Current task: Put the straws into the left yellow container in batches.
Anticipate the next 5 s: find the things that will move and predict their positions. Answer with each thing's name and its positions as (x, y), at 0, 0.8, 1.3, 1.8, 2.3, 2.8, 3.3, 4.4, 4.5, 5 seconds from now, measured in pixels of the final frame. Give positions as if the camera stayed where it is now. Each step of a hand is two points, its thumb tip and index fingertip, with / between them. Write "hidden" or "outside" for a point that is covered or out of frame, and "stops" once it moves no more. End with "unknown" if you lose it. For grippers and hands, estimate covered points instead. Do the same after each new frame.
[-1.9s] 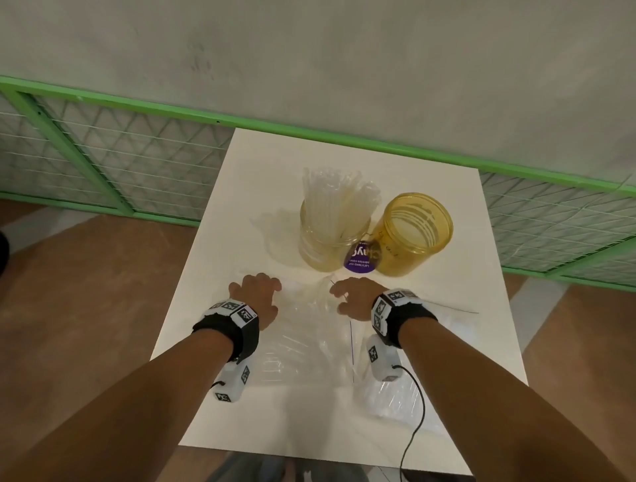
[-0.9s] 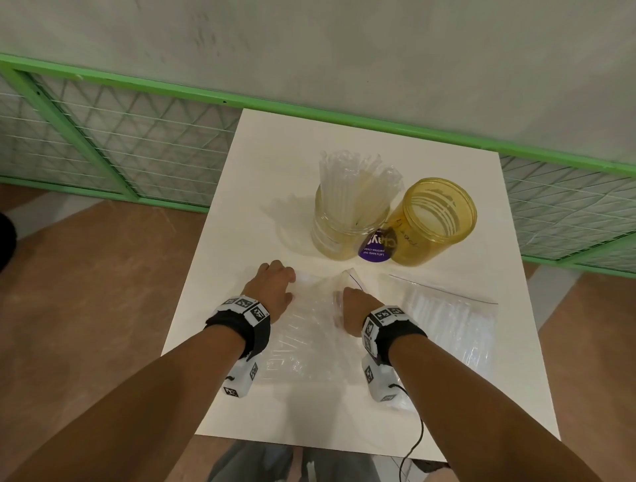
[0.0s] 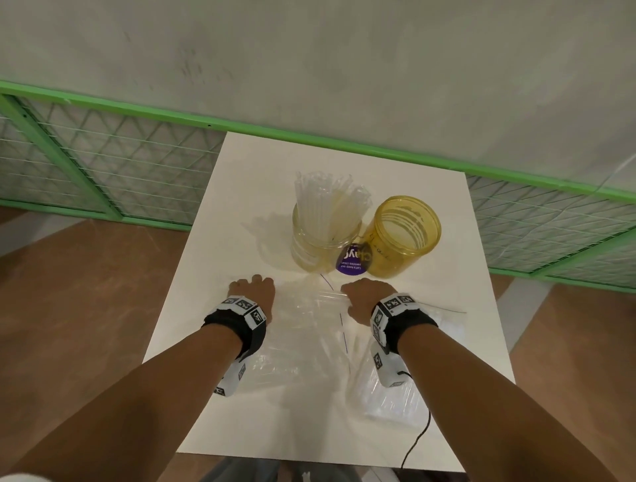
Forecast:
bundle of clear straws: (313, 297) (345, 286) (328, 253) (315, 225) (327, 213) (322, 227) (344, 201) (328, 195) hidden hidden
left hand: (264, 308)/(265, 287) (328, 288)/(332, 287) (330, 266)/(336, 265) (324, 247)/(331, 243) (289, 247)/(313, 264) (308, 245)/(324, 257) (308, 235)/(308, 248) (308, 240)/(307, 234) stops
right hand: (350, 306)/(346, 297) (357, 294)/(353, 280) (312, 271)/(328, 262) (304, 248)/(298, 236) (312, 206)/(311, 207) (299, 234)/(302, 229) (326, 206)/(328, 205) (316, 206)/(344, 151) (316, 203)/(337, 145) (308, 222)/(295, 178)

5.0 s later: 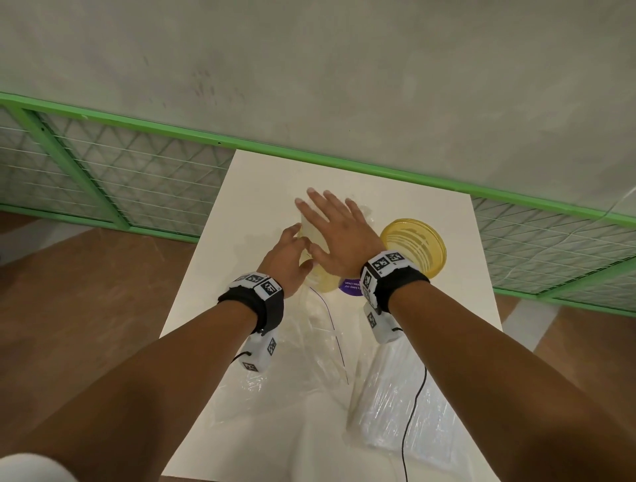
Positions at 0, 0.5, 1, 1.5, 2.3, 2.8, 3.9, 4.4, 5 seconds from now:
clear zip bag: (288, 356) (288, 356) (288, 356) (288, 356) (279, 357) (276, 361) (289, 353) stops
bundle of clear straws: hidden hidden hidden hidden hidden (290, 340) (320, 317) (347, 324) (327, 277)
left hand: (313, 260)/(311, 254) (313, 261)/(312, 255) (313, 261)/(314, 250) (268, 292)/(281, 260) (257, 329)/(259, 302) (257, 335)/(257, 307) (259, 320)/(265, 289) (338, 331)/(340, 317) (337, 301)/(330, 299)
right hand: (314, 244)/(302, 201) (322, 232)/(329, 199) (321, 223)/(336, 184) (315, 289)/(321, 297) (317, 342)/(318, 323) (294, 363)/(305, 345) (350, 342)/(350, 325) (355, 340)/(359, 328) (338, 301)/(341, 281)

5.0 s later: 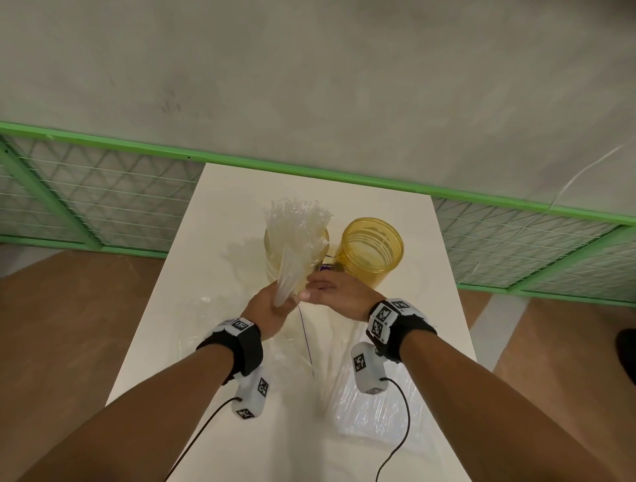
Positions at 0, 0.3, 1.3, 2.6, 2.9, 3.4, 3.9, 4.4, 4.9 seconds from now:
bundle of clear straws: (290, 273) (303, 269) (292, 246) (293, 218) (297, 218) hidden hidden hidden hidden
left hand: (302, 296)/(296, 296) (309, 298)/(316, 292) (278, 270)/(295, 275) (276, 249)/(264, 238) (277, 249)/(264, 237) (277, 249)/(264, 239) (276, 248)/(263, 237) (275, 249)/(265, 222) (277, 249)/(261, 228)
right hand: (297, 292)/(304, 278) (277, 296)/(291, 278) (270, 249)/(277, 245) (279, 240)/(299, 207) (285, 244)/(310, 195) (297, 240)/(298, 213) (302, 239)/(296, 218) (284, 226)/(287, 196) (304, 228)/(285, 205)

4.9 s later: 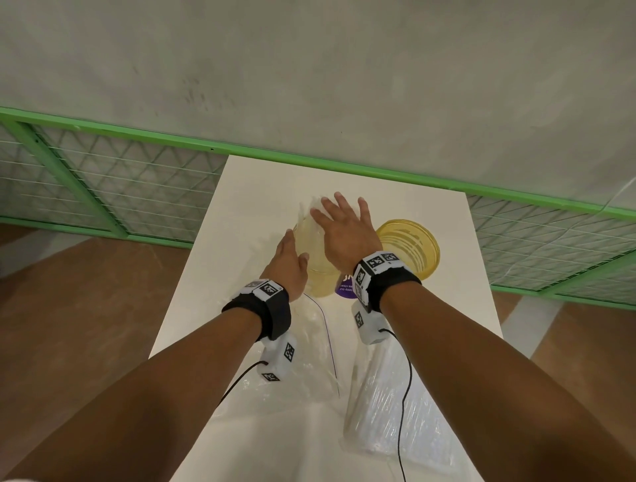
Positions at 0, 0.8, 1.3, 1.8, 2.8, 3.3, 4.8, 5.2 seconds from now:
clear zip bag: (286, 356) (286, 356) (271, 359) (277, 360) (279, 367) stops
bundle of clear straws: hidden hidden hidden hidden (341, 325) (336, 296) (325, 244) (346, 202)
left hand: (303, 252)/(287, 229) (256, 299)/(266, 278) (260, 373)/(264, 327) (271, 363)/(271, 321) (329, 341)/(328, 299) (327, 315)/(319, 309) (311, 263)/(324, 276) (298, 252)/(291, 244)
right hand: (333, 231)/(313, 206) (306, 295)/(306, 296) (302, 375)/(298, 344) (311, 373)/(310, 355) (376, 325)/(366, 316) (353, 307)/(366, 252) (310, 247)/(317, 250) (329, 198)/(340, 205)

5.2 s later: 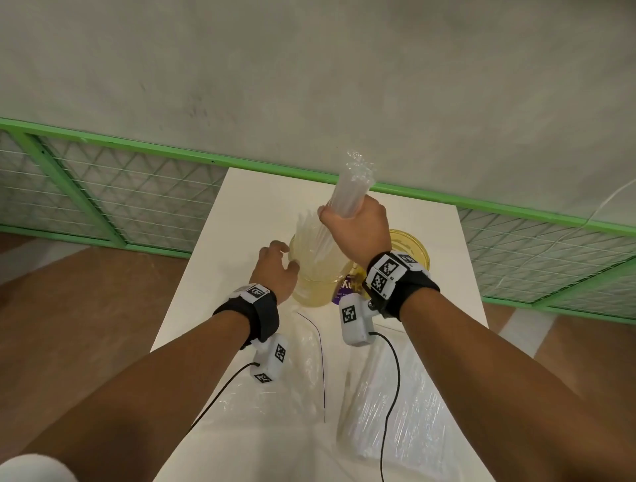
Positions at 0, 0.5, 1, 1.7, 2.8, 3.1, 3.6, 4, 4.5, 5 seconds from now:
bundle of clear straws: (339, 212) (323, 219) hidden hidden hidden hidden hidden hidden hidden hidden
left hand: (294, 260)/(287, 252) (302, 259)/(298, 243) (301, 258)/(298, 244) (302, 257)/(300, 238) (260, 289)/(274, 270) (255, 364)/(257, 326) (250, 366)/(251, 325) (256, 357)/(253, 320) (255, 357)/(260, 322) (256, 355)/(260, 327)
right hand: (323, 208)/(333, 214) (306, 241)/(339, 203) (310, 220)/(348, 180) (307, 241)/(308, 227) (297, 267)/(305, 271) (310, 364)/(307, 356) (285, 399)/(286, 374) (288, 396)/(291, 374) (291, 392)/(294, 367) (301, 379)/(302, 354)

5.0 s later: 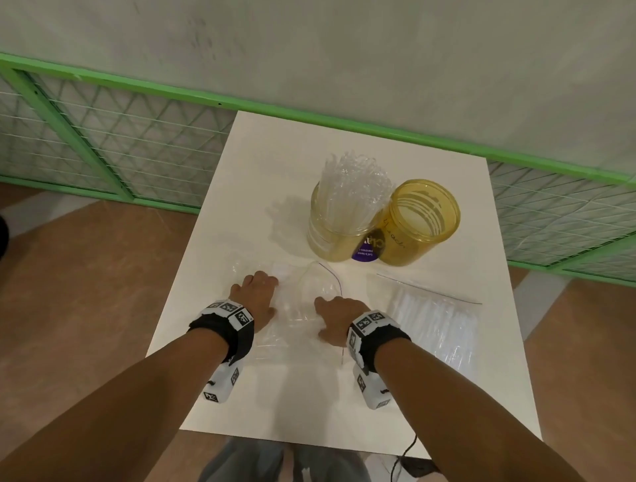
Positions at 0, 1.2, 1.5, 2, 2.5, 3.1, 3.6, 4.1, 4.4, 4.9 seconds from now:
clear zip bag: (288, 313) (301, 312) (301, 312) (301, 312) (301, 312) (301, 312) (301, 312) (301, 312) (301, 312) (280, 319)
bundle of clear straws: (303, 320) (335, 222) (343, 212) (382, 154) (361, 176) hidden hidden hidden hidden hidden
left hand: (273, 307)/(275, 280) (349, 260)/(356, 267) (367, 251)/(354, 240) (311, 231)/(313, 209) (311, 234)/(324, 210) (325, 207)/(325, 208) (326, 212)/(326, 208) (326, 211)/(325, 203) (308, 239)/(311, 220) (251, 303)/(238, 281)
right hand: (319, 332)/(319, 308) (315, 255)/(333, 241) (331, 221)/(334, 215) (368, 149)/(376, 147) (345, 200)/(371, 178) (351, 188)/(353, 168) (333, 177)/(333, 144) (328, 186)/(312, 163) (314, 244)/(331, 249) (301, 363)/(300, 309)

